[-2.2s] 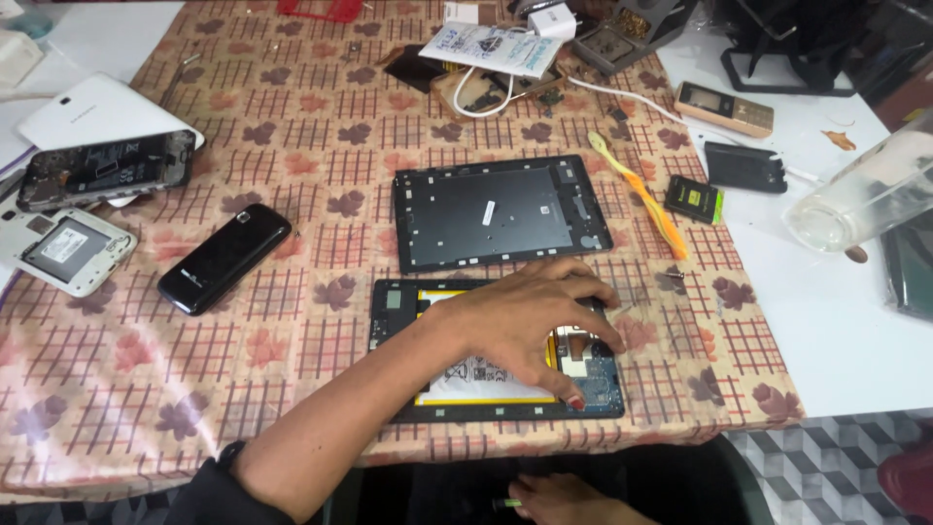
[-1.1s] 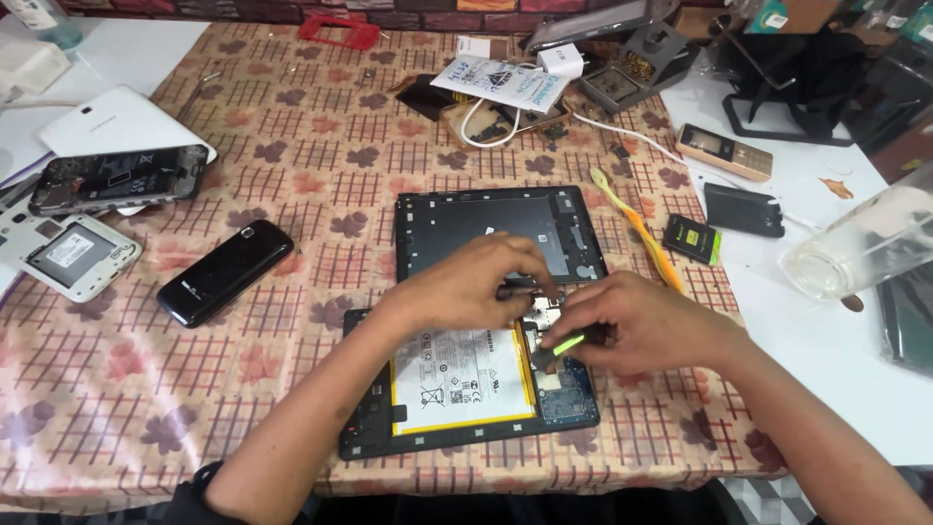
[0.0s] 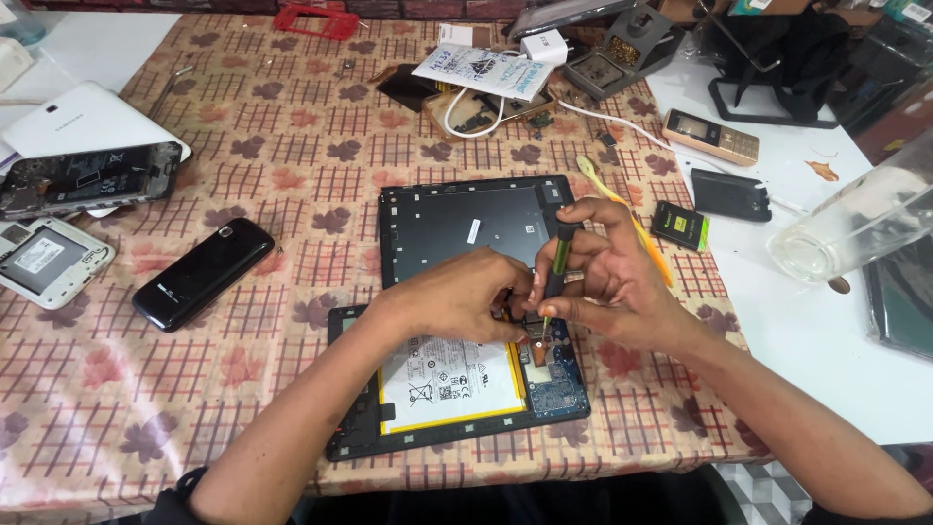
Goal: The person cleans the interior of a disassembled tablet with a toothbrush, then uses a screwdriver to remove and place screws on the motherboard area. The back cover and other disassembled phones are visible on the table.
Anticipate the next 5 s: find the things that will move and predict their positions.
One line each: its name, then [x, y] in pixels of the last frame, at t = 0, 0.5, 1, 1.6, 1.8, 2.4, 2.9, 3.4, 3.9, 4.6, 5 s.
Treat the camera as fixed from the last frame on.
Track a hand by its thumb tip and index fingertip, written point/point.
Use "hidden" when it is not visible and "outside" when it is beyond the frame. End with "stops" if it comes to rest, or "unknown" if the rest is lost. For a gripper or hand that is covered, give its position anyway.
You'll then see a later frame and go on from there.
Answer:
black and green screwdriver: [558, 265] [560, 266] [559, 268] [560, 269] [563, 265] [574, 258] [581, 250] [577, 258] [577, 260] [576, 337] [573, 339]
left hand: [517, 339]/[513, 311] [518, 340]/[514, 313] [529, 348]/[511, 317] [533, 354]/[512, 316] [530, 350]/[514, 316] [526, 349]/[538, 323] [528, 350]/[543, 333] [528, 351]/[538, 336] [527, 353]/[539, 339] [539, 391]/[546, 359] [536, 391]/[542, 355]
right hand: [548, 306]/[562, 216] [550, 303]/[565, 216] [549, 311]/[563, 220] [551, 311]/[563, 221] [552, 308]/[568, 217] [557, 297]/[589, 204] [563, 291]/[599, 196] [560, 297]/[597, 206] [559, 296]/[595, 208] [593, 384]/[578, 309] [590, 384]/[573, 313]

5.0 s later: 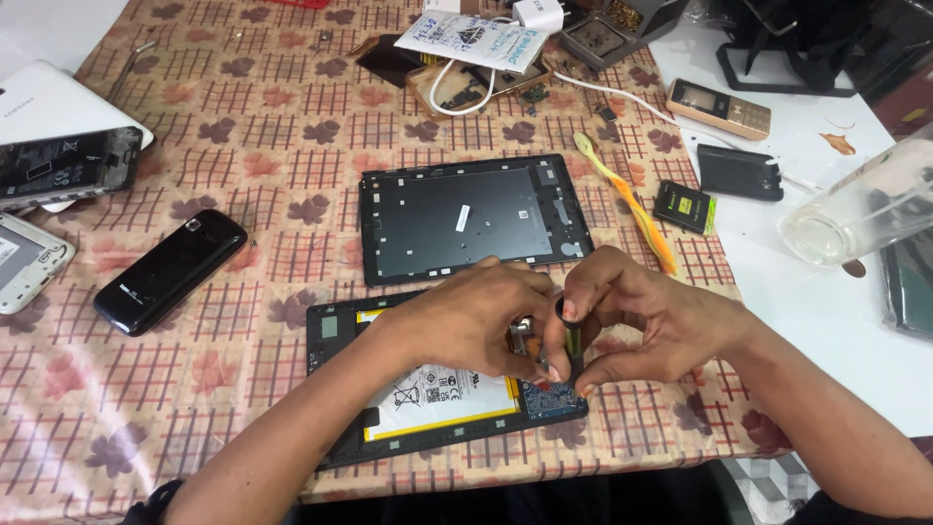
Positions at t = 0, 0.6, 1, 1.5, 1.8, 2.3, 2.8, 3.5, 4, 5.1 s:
black and green screwdriver: [571, 338] [581, 314] [586, 313] [581, 318] [582, 320] [593, 357] [592, 365] [625, 391] [617, 367] [601, 381]
left hand: [533, 391]/[540, 353] [549, 423]/[549, 381] [548, 410]/[549, 390] [548, 415]/[538, 360] [549, 417]/[535, 368] [538, 420]/[557, 387] [540, 422]/[564, 386] [568, 418]/[589, 384] [523, 287]/[528, 274] [481, 320]/[491, 280]
right hand: [590, 385]/[572, 313] [586, 360]/[599, 279] [590, 356]/[606, 276] [584, 365]/[598, 284] [586, 368]/[598, 286] [603, 397]/[598, 336] [600, 400]/[608, 360] [635, 402]/[665, 391] [599, 417]/[607, 356] [620, 404]/[620, 364]

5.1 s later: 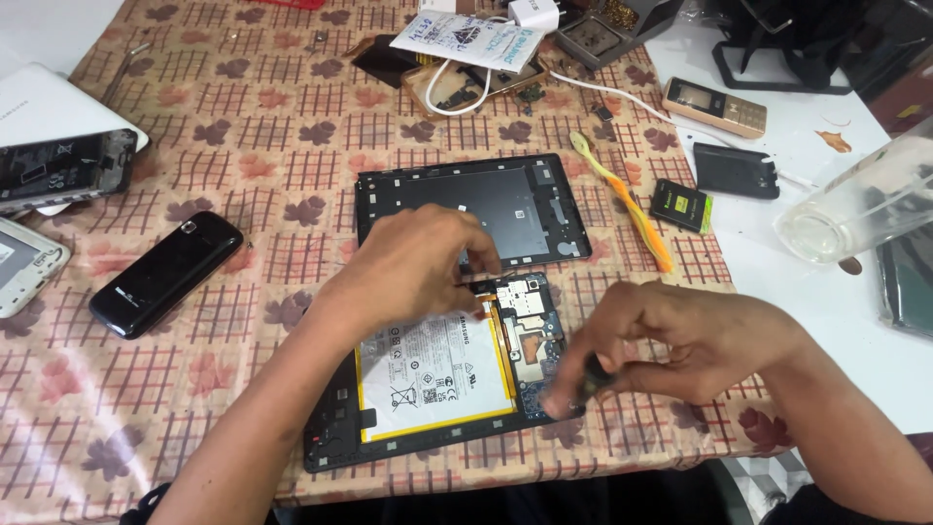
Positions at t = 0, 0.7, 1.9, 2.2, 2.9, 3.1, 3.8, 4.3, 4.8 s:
black and green screwdriver: [593, 379] [610, 222] [568, 178] [549, 185] [558, 186] [555, 188] [557, 192] [564, 192] [594, 256]
left hand: [475, 319]/[485, 279] [481, 258]/[482, 195] [448, 241]/[472, 224] [448, 244]/[471, 231] [448, 244]/[472, 234] [446, 239]/[460, 231] [460, 238]/[478, 230] [467, 241]/[481, 230] [524, 344]/[543, 305]
right hand: [612, 402]/[612, 362] [602, 220]/[660, 166] [566, 177]/[604, 139] [551, 186]/[584, 149] [558, 186]/[593, 153] [554, 192]/[586, 157] [558, 188]/[595, 153] [566, 186]/[605, 149] [592, 246]/[593, 185]

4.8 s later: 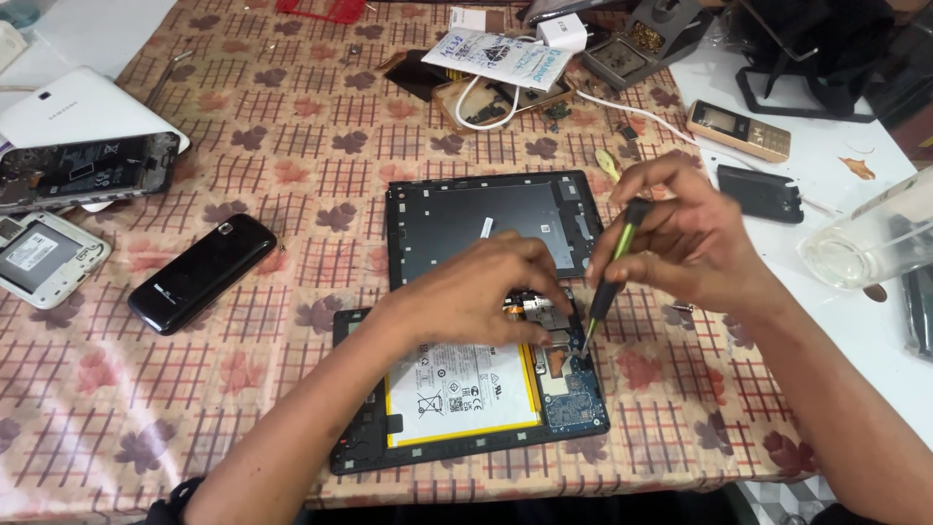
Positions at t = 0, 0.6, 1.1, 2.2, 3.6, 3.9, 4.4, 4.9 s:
black and green screwdriver: [615, 267] [593, 285] [594, 285] [604, 281] [592, 292] stops
left hand: [542, 353]/[561, 314] [542, 373]/[559, 349] [548, 378]/[564, 360] [552, 387]/[562, 363] [546, 390]/[560, 361] [545, 386]/[559, 361] [551, 376]/[556, 359] [555, 373]/[552, 358]
right hand: [614, 257]/[617, 198] [593, 295]/[583, 239] [595, 298]/[583, 240] [607, 294]/[606, 232] [596, 307]/[585, 253] stops

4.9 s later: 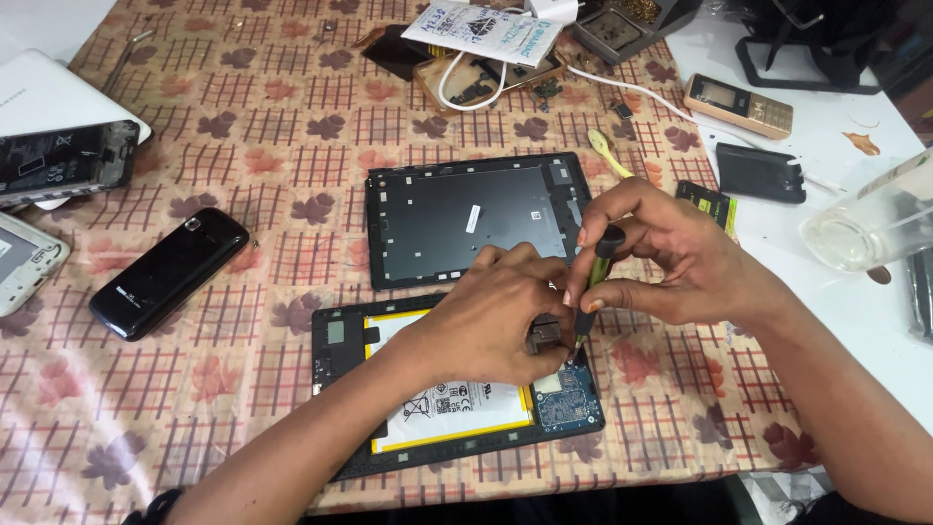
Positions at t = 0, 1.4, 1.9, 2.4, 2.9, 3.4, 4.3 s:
black and green screwdriver: [595, 280] [599, 284] [592, 287] [592, 306] [605, 304] [592, 320] [616, 178]
left hand: [554, 366]/[551, 351] [554, 362]/[551, 338] [559, 363]/[556, 329] [560, 357]/[583, 291] [548, 296]/[546, 286] [538, 279]/[535, 269] [482, 204]/[489, 190]
right hand: [596, 299]/[585, 243] [600, 306]/[593, 252] [582, 313]/[597, 241] [613, 320]/[614, 269] [584, 335]/[628, 281] [601, 343]/[613, 298] [607, 192]/[670, 137]

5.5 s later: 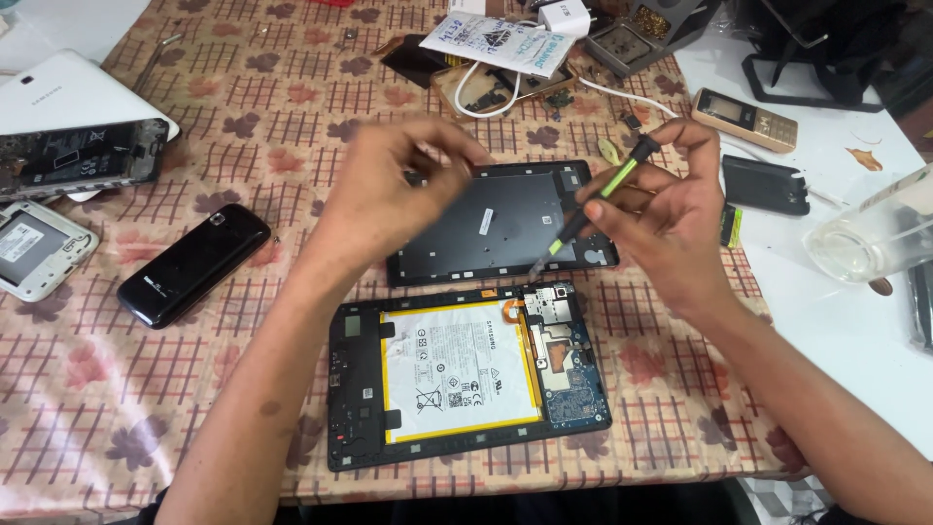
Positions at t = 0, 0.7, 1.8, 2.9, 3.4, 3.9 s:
black and green screwdriver: [601, 195] [587, 233] [586, 198] [568, 267] stops
left hand: [458, 173]/[479, 162] [524, 345]/[517, 305] [484, 233]/[483, 223] [524, 344]/[518, 322] stops
right hand: [596, 202]/[654, 141] [588, 243]/[629, 170] [586, 206]/[645, 173] [567, 282]/[589, 211] stops

